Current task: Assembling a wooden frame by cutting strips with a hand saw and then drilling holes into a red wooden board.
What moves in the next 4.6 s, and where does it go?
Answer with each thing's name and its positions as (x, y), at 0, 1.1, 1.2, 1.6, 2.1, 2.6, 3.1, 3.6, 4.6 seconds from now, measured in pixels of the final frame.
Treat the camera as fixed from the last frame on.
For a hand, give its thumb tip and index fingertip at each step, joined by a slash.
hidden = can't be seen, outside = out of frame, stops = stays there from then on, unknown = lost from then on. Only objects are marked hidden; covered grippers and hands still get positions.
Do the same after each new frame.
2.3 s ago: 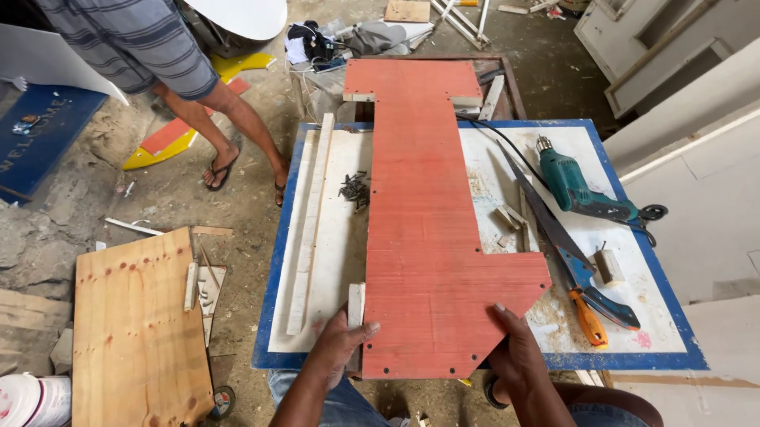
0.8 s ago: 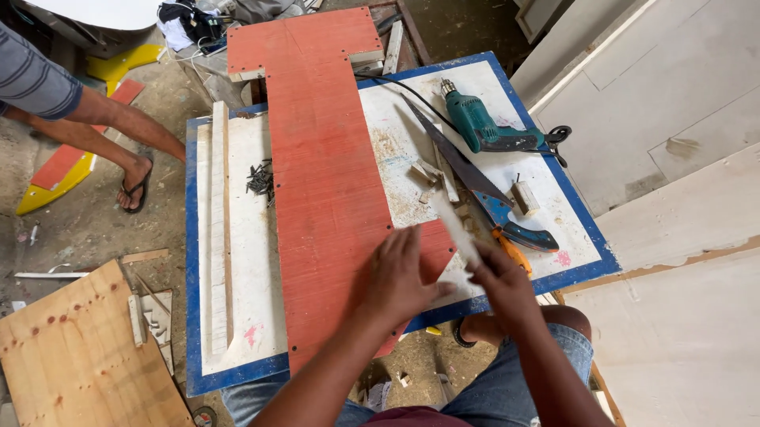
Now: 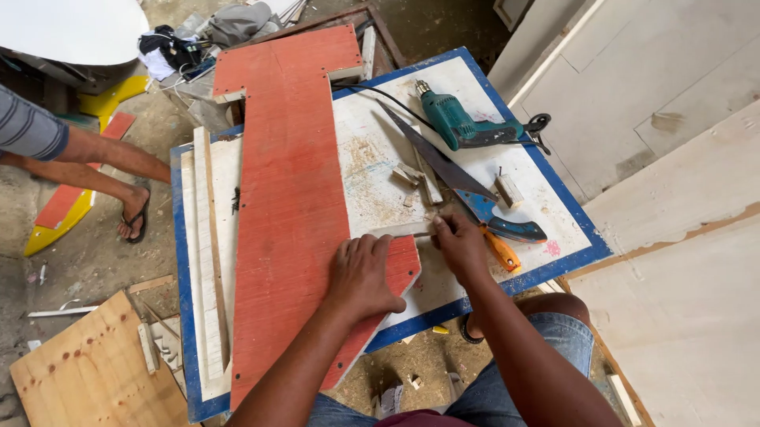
short pale wood strip: (401, 230) (423, 241) (422, 241) hidden hidden hidden (409, 254) (421, 253) hidden
left hand: (404, 305)/(388, 239) (409, 303)/(394, 242) (411, 303)/(394, 242) (412, 305)/(394, 246) (415, 295)/(392, 247) (416, 294)/(395, 242) (401, 299)/(378, 248) (415, 290)/(391, 244) (427, 285)/(399, 246)
right hand: (436, 218)/(435, 219) (424, 242)/(419, 235) (423, 241)/(419, 234) (425, 254)/(417, 236) (420, 255)/(414, 242) (420, 250)/(410, 244) (418, 269)/(405, 243) (425, 260)/(419, 244) (426, 256)/(418, 242)

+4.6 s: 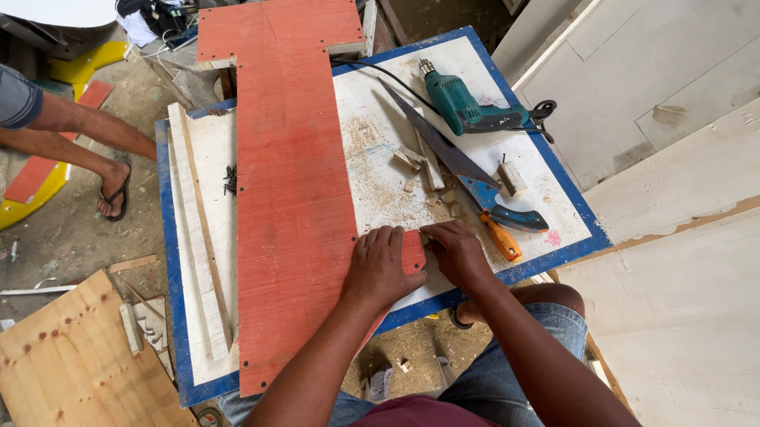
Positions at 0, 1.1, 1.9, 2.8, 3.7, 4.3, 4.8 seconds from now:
left hand: (427, 272)/(399, 232) (429, 269)/(400, 231) (431, 269)/(399, 230) (431, 269)/(402, 230) (407, 279)/(386, 234) (414, 278)/(390, 234) (418, 272)/(394, 231)

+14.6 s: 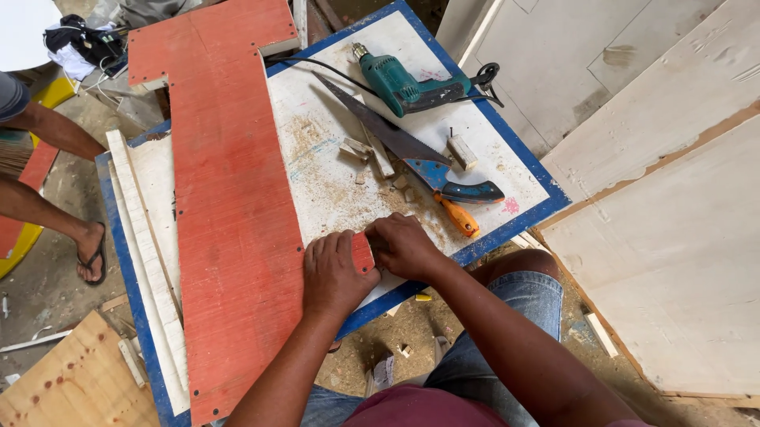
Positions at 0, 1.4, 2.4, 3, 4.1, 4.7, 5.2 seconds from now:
left hand: (371, 270)/(351, 234) (357, 253)/(352, 233) (358, 253)/(351, 235) (358, 259)/(360, 247) (373, 283)/(357, 272) (373, 281)/(359, 282) (375, 280)/(354, 247)
right hand: (378, 255)/(370, 237) (384, 243)/(366, 210) (377, 243)/(365, 207) (381, 247)/(362, 206) (310, 253)/(305, 252) (314, 248)/(308, 248) (360, 236)/(346, 232)

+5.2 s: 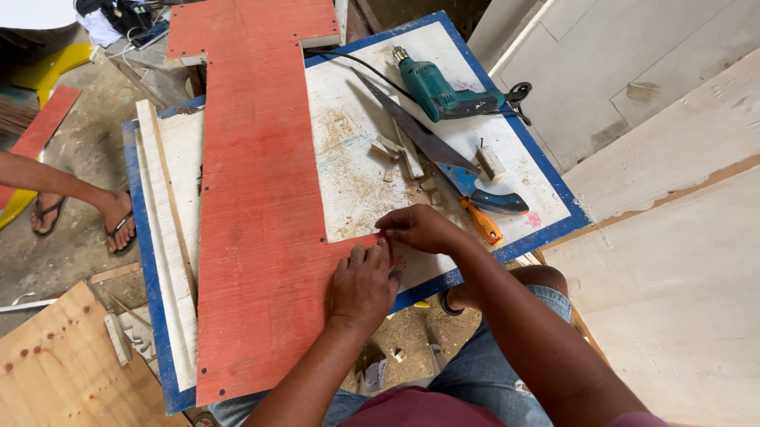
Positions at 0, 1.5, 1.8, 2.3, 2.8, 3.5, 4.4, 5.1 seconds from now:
teal electric drill: (435, 93) (446, 38) (463, 126) (417, 189) (411, 203) (387, 191) (372, 195) (465, 87)
left hand: (399, 277)/(382, 242) (376, 267)/(379, 256) (376, 278)/(381, 262) (387, 282)/(390, 263) (385, 284)/(390, 263) (374, 284)/(381, 263) (371, 282)/(380, 265) (376, 267)/(376, 261)
right hand: (389, 232)/(374, 227) (468, 63)/(474, 48) (509, 149)/(485, 93) (454, 202)/(434, 151) (457, 224)/(420, 165) (419, 205)/(388, 167) (405, 203)/(368, 172) (495, 112)/(470, 69)

